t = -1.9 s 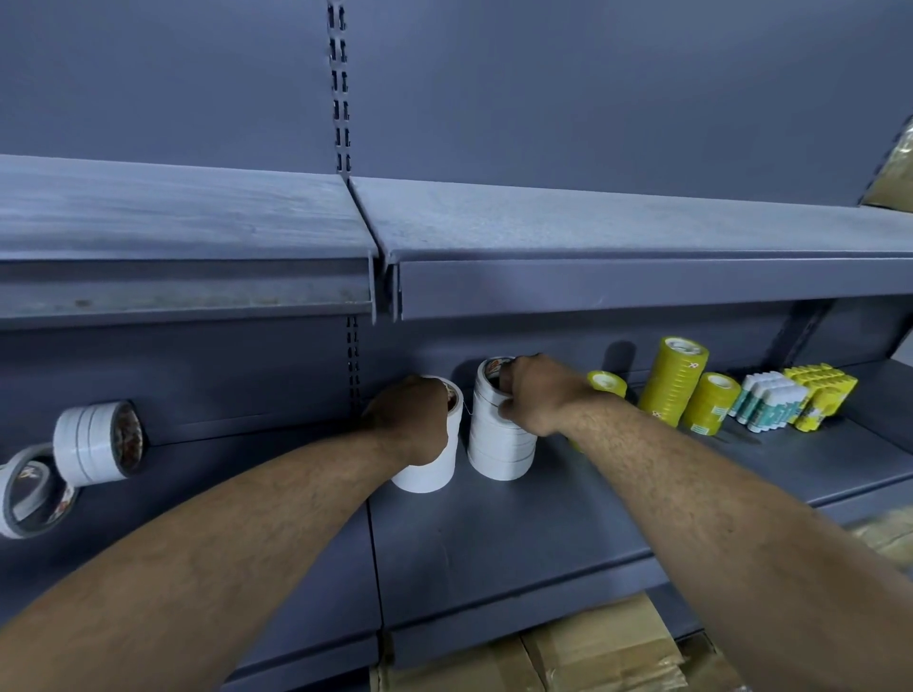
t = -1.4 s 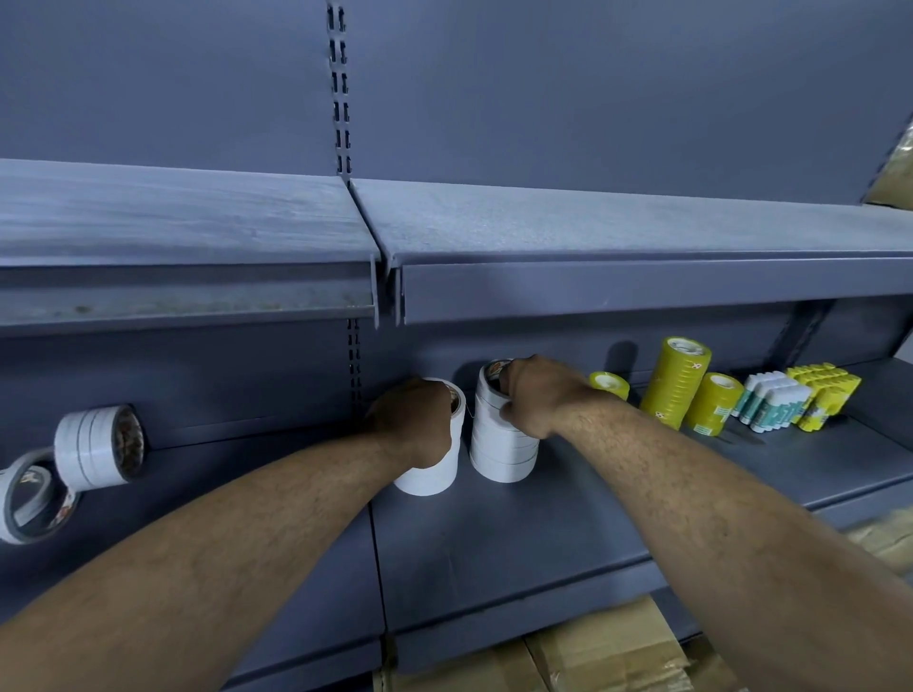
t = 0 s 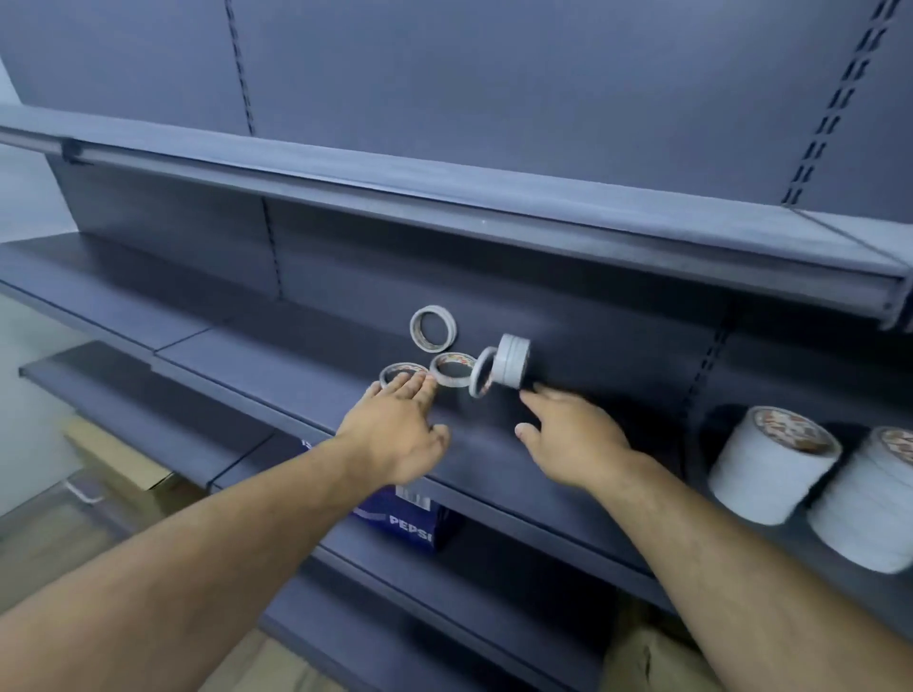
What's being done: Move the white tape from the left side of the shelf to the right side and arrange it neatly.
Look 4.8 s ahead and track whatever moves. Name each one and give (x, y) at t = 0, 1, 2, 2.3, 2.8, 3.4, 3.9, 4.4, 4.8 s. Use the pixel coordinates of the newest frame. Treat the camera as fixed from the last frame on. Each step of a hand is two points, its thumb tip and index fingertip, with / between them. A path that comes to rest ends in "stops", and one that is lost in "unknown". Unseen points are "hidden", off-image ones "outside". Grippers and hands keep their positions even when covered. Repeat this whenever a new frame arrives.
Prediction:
white tape roll: (404, 377) (404, 377) (371, 373) (368, 373) (367, 370) (360, 345) (360, 342) (421, 354) (560, 427)
white tape roll: (454, 370) (457, 372) (451, 391) (450, 392) (441, 391) (429, 382) (439, 372) (495, 403) (699, 514)
left hand: (442, 419)/(432, 369) (376, 402)/(396, 379) (364, 397)/(354, 377) (347, 375)/(347, 370) (353, 370)/(353, 369) (347, 346)/(343, 350) (340, 342)/(342, 347) (395, 361)/(394, 365) (540, 444)/(540, 453)
right hand: (521, 419)/(524, 394) (418, 391)/(425, 370) (429, 388)/(423, 379) (428, 390)/(424, 385) (422, 389)/(418, 382) (397, 378)/(405, 377) (395, 364)/(404, 365) (447, 407)/(443, 405) (671, 558)/(673, 557)

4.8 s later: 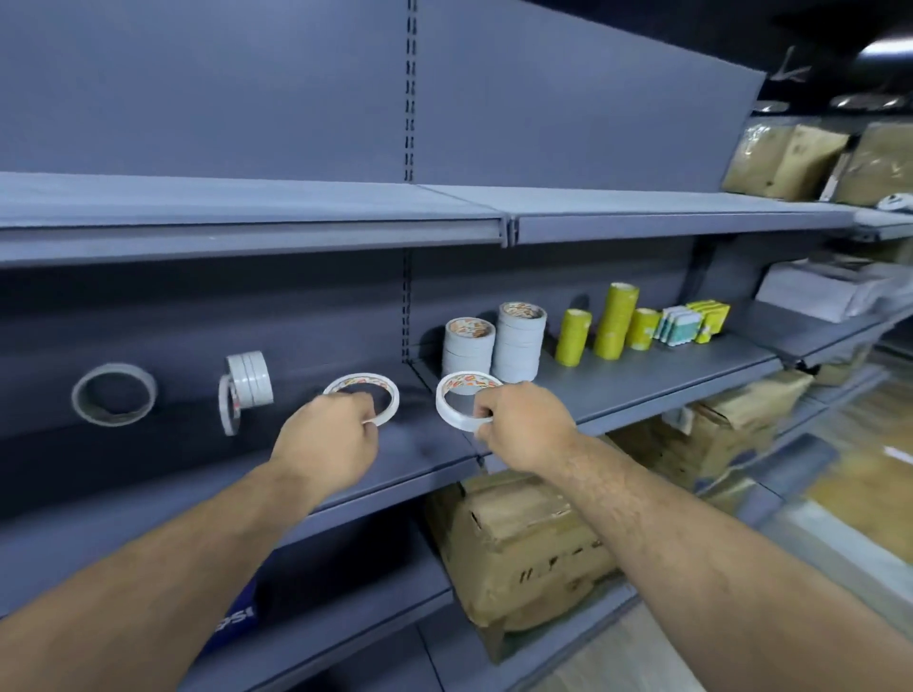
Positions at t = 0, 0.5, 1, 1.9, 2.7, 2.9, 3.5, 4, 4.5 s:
white tape roll: (361, 399) (470, 336) (477, 319) stops
white tape roll: (469, 401) (558, 364) (547, 315) (525, 307) (514, 312) (514, 312) (515, 312) (520, 309) (525, 307)
left hand: (364, 417)/(366, 425) (471, 348)/(474, 349) (477, 324)/(479, 327) (482, 337)/(475, 338) (487, 335)/(481, 338) (486, 333)/(482, 334) (487, 329)/(479, 332) (483, 310)/(465, 291) (333, 395)/(303, 366)
right hand: (484, 428)/(486, 425) (572, 380)/(572, 376) (563, 324)/(560, 319) (546, 310)/(535, 306) (531, 317)/(527, 311) (530, 317)/(530, 314) (528, 322)/(529, 313) (504, 308)/(499, 292) (380, 379)/(366, 353)

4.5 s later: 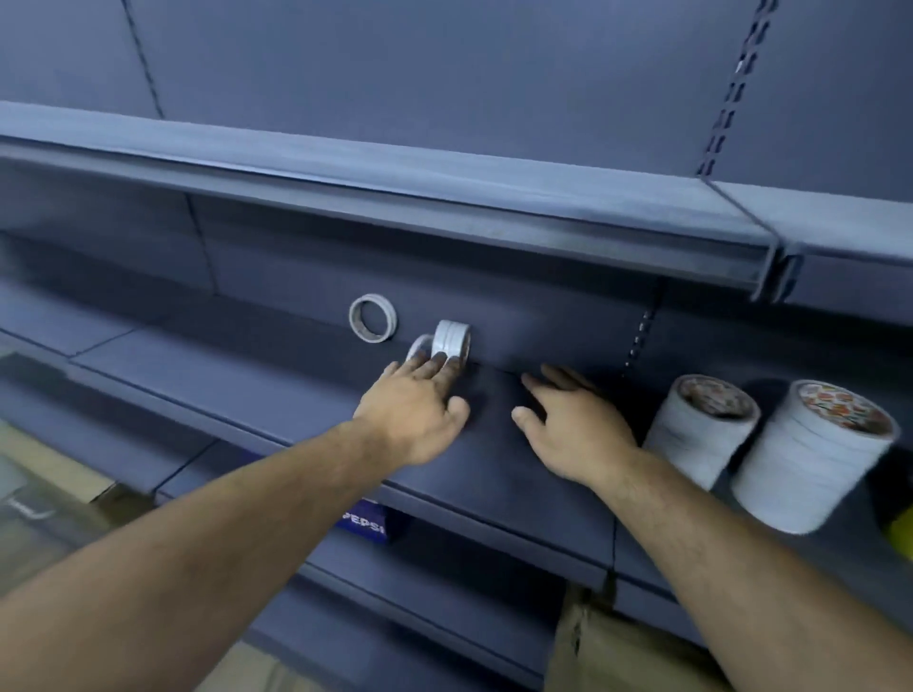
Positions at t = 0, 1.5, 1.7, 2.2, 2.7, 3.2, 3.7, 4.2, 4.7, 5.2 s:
white tape roll: (372, 318) (358, 312) (371, 317) (360, 348) (347, 356) (341, 353) (343, 358) (370, 342) (448, 390) (602, 426)
thin white tape roll: (419, 350) (385, 344) (390, 348) (387, 346) (386, 349) (383, 356) (375, 357) (386, 357) (492, 441) (726, 540)
left hand: (452, 394)/(451, 352) (332, 319)/(346, 291) (348, 320)/(360, 285) (340, 338)/(355, 330) (321, 360)/(322, 360) (323, 357)/(323, 354) (320, 360)/(332, 357) (350, 344)/(355, 342) (420, 403)/(410, 401) (581, 445)/(570, 447)
right hand: (513, 403)/(523, 367) (368, 380)/(386, 357) (371, 383)/(392, 357) (373, 383)/(384, 340) (367, 384)/(386, 355) (370, 382)/(383, 349) (375, 366)/(376, 354) (372, 373)/(379, 365) (471, 464)/(474, 459) (713, 571)/(714, 570)

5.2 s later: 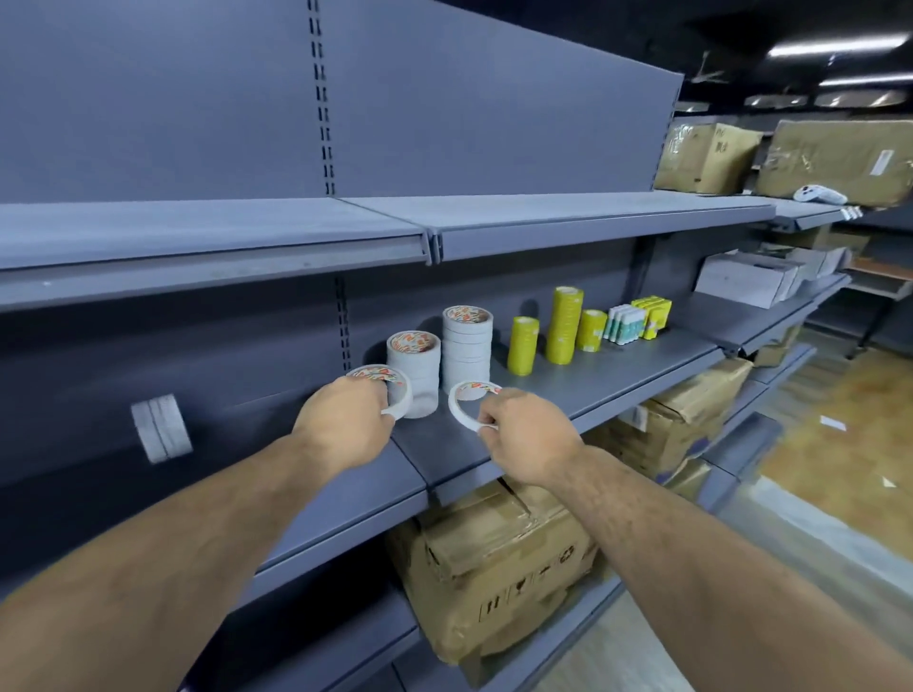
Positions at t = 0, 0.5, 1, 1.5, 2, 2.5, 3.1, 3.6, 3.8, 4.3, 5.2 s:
white tape roll: (378, 392) (420, 336) (410, 334) (413, 338) stops
thin white tape roll: (478, 405) (494, 317) (479, 304) (472, 304) (464, 306) (470, 298) (464, 310) stops
left hand: (382, 407)/(374, 415) (431, 344)/(421, 345) (424, 340)/(422, 341) (427, 343)/(426, 345) (427, 342)/(427, 344) (424, 343)/(424, 347) (442, 324)/(435, 332) (430, 331)/(421, 337) (429, 334)/(421, 341) (437, 316)/(422, 311) (149, 500)/(97, 458)
right hand: (485, 420)/(484, 421) (499, 329)/(500, 331) (496, 313)/(494, 319) (486, 313)/(485, 318) (476, 313)/(473, 318) (477, 302)/(472, 306) (473, 314)/(472, 319) (468, 317)/(470, 321) (472, 318)/(474, 321) (452, 315)/(456, 313) (240, 442)/(223, 417)

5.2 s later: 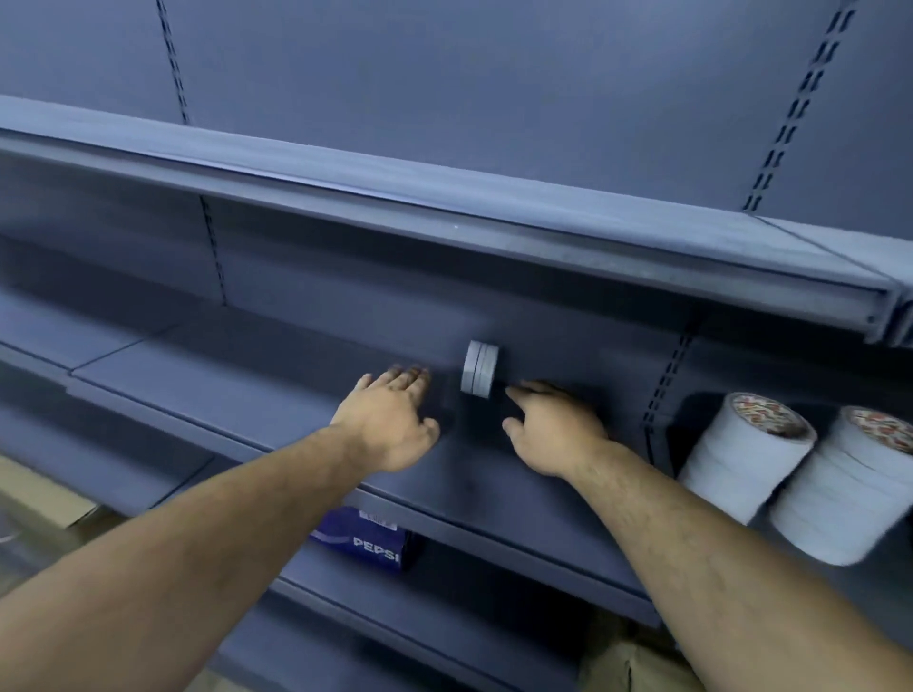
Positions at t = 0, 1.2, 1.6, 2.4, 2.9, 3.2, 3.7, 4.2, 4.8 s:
thin white tape roll: hidden (436, 351) (438, 369) (440, 367) (432, 354) (426, 344) (440, 343) (525, 379) (742, 430)
thin white tape roll: (492, 371) (472, 373) (491, 409) (491, 410) (481, 395) (479, 381) (488, 374) (592, 433) (909, 561)
thin white tape roll: hidden (436, 367) (434, 387) stops
left hand: (432, 416)/(426, 366) (416, 370)/(428, 353) (416, 402)/(421, 396) (419, 385)/(444, 387) (424, 372)/(437, 370) (421, 359)/(433, 358) (427, 361)/(444, 357) (510, 393)/(519, 393) (716, 455)/(742, 455)
right hand: (510, 415)/(511, 386) (466, 382)/(473, 369) (498, 432)/(494, 416) (492, 424)/(497, 415) (493, 413)/(482, 409) (487, 393)/(480, 386) (497, 388)/(489, 385) (600, 453)/(597, 448) outside

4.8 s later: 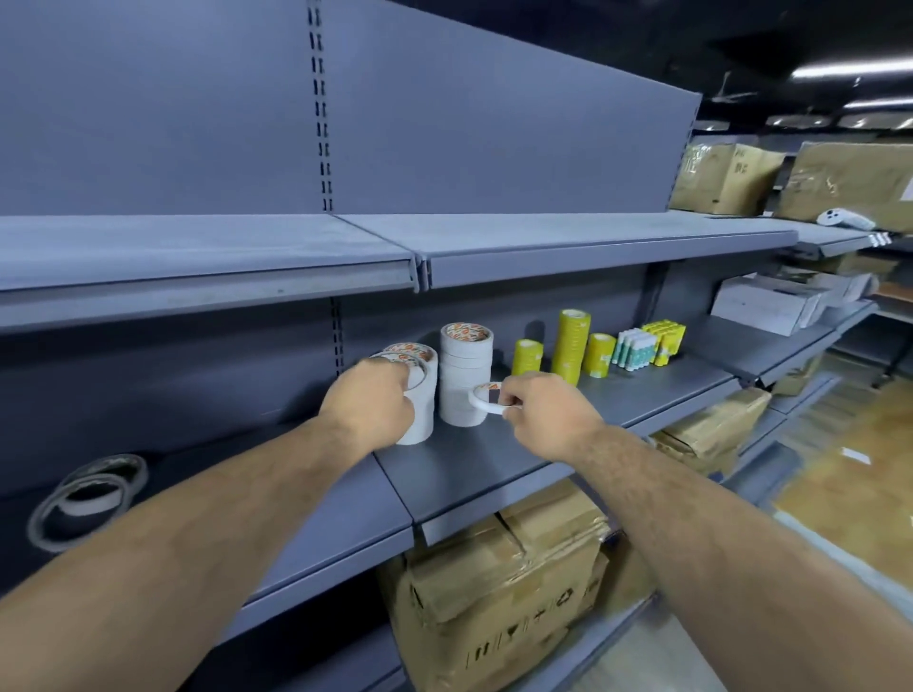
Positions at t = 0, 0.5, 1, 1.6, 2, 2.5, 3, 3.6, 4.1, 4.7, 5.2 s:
thin white tape roll: (397, 372) (410, 345) stops
thin white tape roll: (494, 398) (501, 339) (475, 324) (465, 322) (460, 325) (457, 331) (457, 332) (470, 329) stops
thin white tape roll: (80, 512) (80, 512) (80, 512) (80, 512) (80, 512) (80, 512) (80, 512) (80, 512) (80, 512) (87, 511) (243, 478)
left hand: (390, 398)/(405, 389) (406, 362)/(411, 360) (416, 354)/(415, 360) (419, 362)/(417, 367) (421, 358)/(420, 363) (424, 358)/(416, 362) (429, 352)/(419, 356) (364, 399)/(341, 371) (142, 519)/(109, 511) outside (72, 519)/(86, 486)
right hand: (512, 407)/(507, 409) (516, 347)/(510, 348) (501, 329)/(491, 328) (489, 326)/(479, 328) (482, 329)/(472, 331) (471, 333)/(467, 338) (470, 340)/(475, 345) (396, 369)/(378, 346) (248, 446)/(237, 426) (127, 524)/(68, 511) (205, 495)/(209, 499)

